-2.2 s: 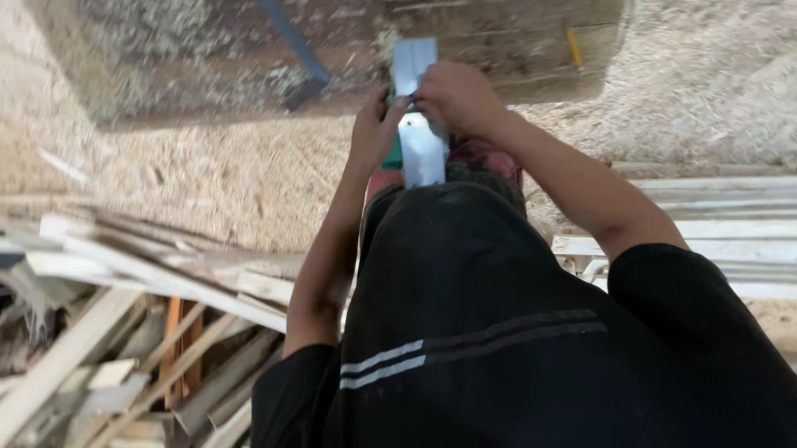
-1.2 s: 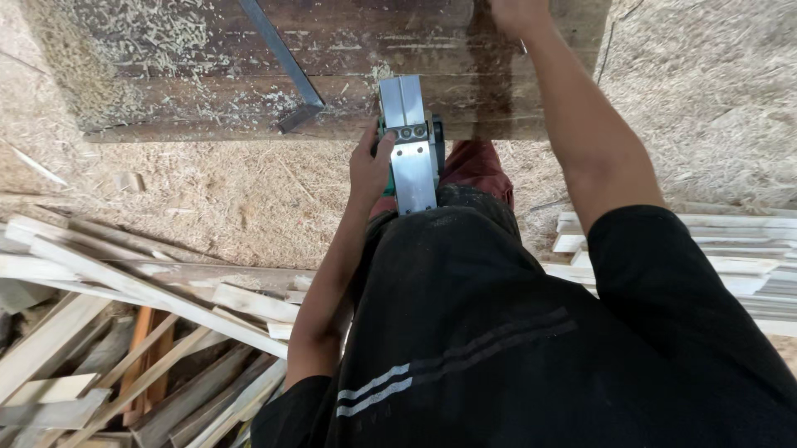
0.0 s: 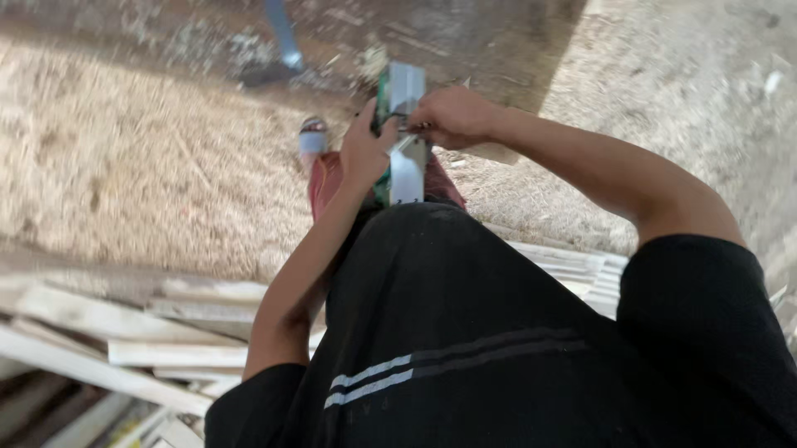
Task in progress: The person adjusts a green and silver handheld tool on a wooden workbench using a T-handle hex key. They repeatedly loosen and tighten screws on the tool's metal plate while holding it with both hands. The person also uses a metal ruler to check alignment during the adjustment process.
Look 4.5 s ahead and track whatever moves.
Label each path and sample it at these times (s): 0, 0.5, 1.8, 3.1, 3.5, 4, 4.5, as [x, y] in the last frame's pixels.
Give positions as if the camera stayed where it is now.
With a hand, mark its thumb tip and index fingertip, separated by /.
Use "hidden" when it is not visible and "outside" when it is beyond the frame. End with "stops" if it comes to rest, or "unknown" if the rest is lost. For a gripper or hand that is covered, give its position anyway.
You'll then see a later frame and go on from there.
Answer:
green and silver electric planer: [403, 134] [403, 132] [410, 136] [418, 142] [419, 136] [431, 137] [429, 133]
metal T-handle wrench: [426, 127] [432, 121] [434, 117] [458, 122] [544, 97] [541, 137] [523, 99]
yellow pencil: [516, 117] [516, 117] [516, 117] [516, 117] [522, 118] [529, 120] [516, 94]
left hand: [400, 115]/[378, 90] [393, 112]/[377, 88] [408, 119]/[389, 94] [409, 141]/[389, 105] [398, 116]/[383, 101] [411, 115]/[398, 100] [418, 121]/[409, 103]
right hand: [421, 130]/[417, 126] [422, 122]/[416, 114] [427, 144]/[409, 131] [414, 139]/[418, 134] [518, 98]/[524, 94] [525, 132]/[534, 121] [506, 108]/[502, 99]

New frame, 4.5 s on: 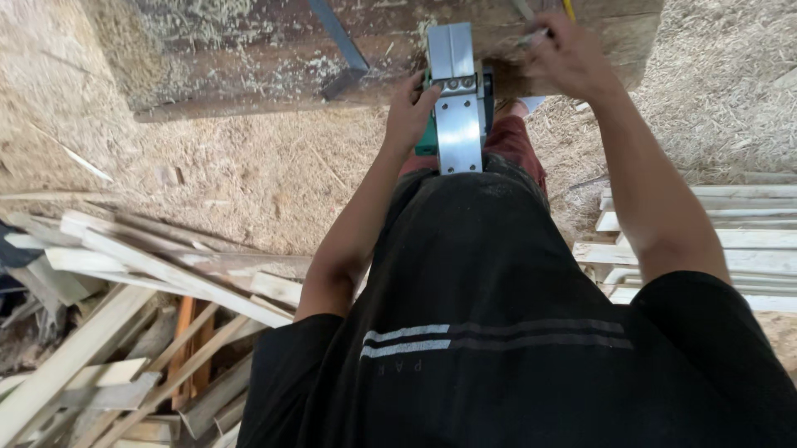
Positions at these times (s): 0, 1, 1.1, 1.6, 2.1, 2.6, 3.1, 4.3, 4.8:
green and silver electric planer: [456, 100] [451, 100] [451, 99] [456, 107] [453, 116] [441, 137] [447, 115] [439, 129] [452, 110]
metal T-handle wrench: [538, 27] [486, 75] [483, 75] [482, 82] [476, 96] [467, 118] [477, 79] [446, 103] [460, 70]
left hand: [436, 91]/[431, 75] [441, 92]/[427, 67] [439, 86]/[428, 65] [443, 88]/[435, 76] [443, 110]/[437, 100] [431, 110]/[425, 93] [432, 104]/[429, 89] [426, 107]/[426, 106] [429, 102]/[422, 81]
right hand: [535, 43]/[532, 32] [481, 82]/[477, 69] [480, 83]/[473, 70] [485, 95]/[468, 92] [454, 120]/[460, 112] [445, 122]/[454, 113] [460, 97]/[459, 80] [429, 99]/[442, 96] [452, 82]/[451, 72]

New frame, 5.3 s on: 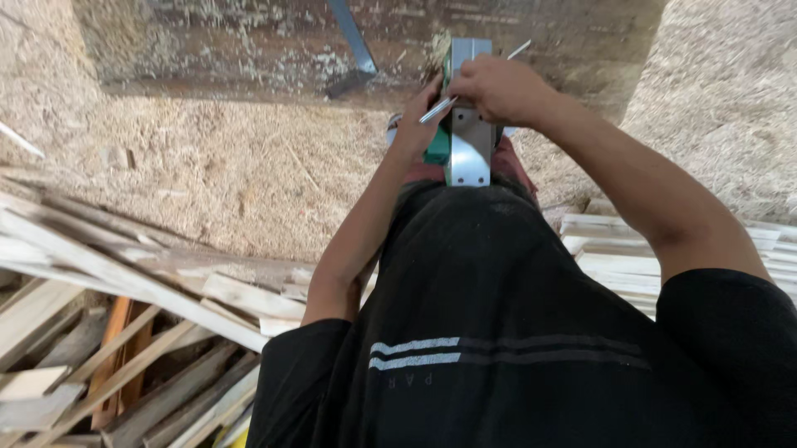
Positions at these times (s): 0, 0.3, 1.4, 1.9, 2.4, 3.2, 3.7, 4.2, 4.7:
green and silver electric planer: [467, 115] [458, 129] [458, 114] [452, 122] [448, 116] [450, 99] [458, 103] stops
metal T-handle wrench: [473, 82] [455, 100] [480, 87] [457, 96] [460, 82] [486, 64] [495, 80] [499, 77] [491, 60]
left hand: [451, 94]/[446, 66] [447, 88]/[445, 72] [449, 96]/[445, 80] [454, 99]/[445, 91] [441, 99]/[437, 90] [444, 89]/[428, 67] [451, 90]/[439, 59] stops
right hand: [470, 92]/[459, 87] [449, 96]/[449, 88] [473, 95]/[477, 81] [458, 103]/[461, 92] [447, 87]/[460, 83] [478, 74]/[483, 69] [477, 93]/[479, 81] [463, 91]/[481, 84] [478, 76]/[481, 69]

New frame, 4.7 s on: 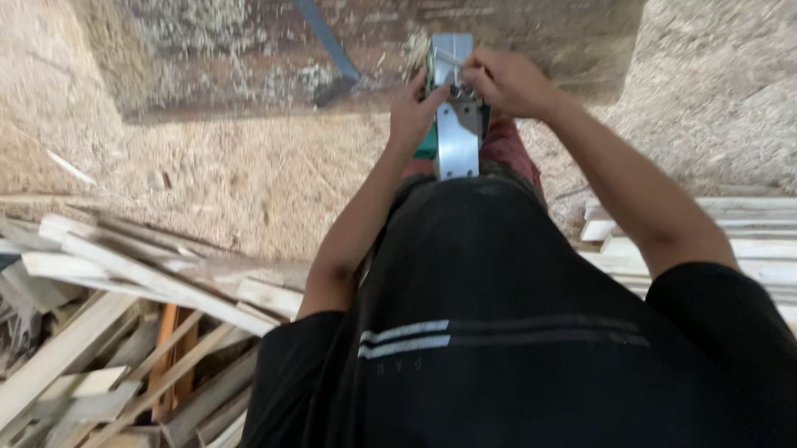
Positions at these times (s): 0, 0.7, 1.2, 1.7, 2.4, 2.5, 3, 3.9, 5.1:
green and silver electric planer: [455, 108] [449, 125] [435, 124] [433, 125] [444, 116] [446, 107] [449, 108] [433, 113] [449, 91]
metal T-handle wrench: [473, 70] [467, 90] [459, 98] [468, 90] [490, 85] [504, 65] [475, 76] [467, 82] [466, 55]
left hand: [441, 97]/[426, 77] [443, 104]/[432, 88] [426, 98]/[422, 86] [424, 106]/[416, 96] [423, 85]/[424, 80] [432, 87]/[422, 72] [435, 92]/[430, 77] [425, 92]/[417, 80] [435, 75]/[433, 58]
right hand: [461, 87]/[465, 80] [454, 110]/[451, 100] [435, 122]/[433, 110] [445, 96]/[447, 94] [481, 81]/[490, 76] [492, 69]/[498, 67] [464, 84]/[465, 77] [440, 104]/[450, 94] [461, 69]/[460, 58]

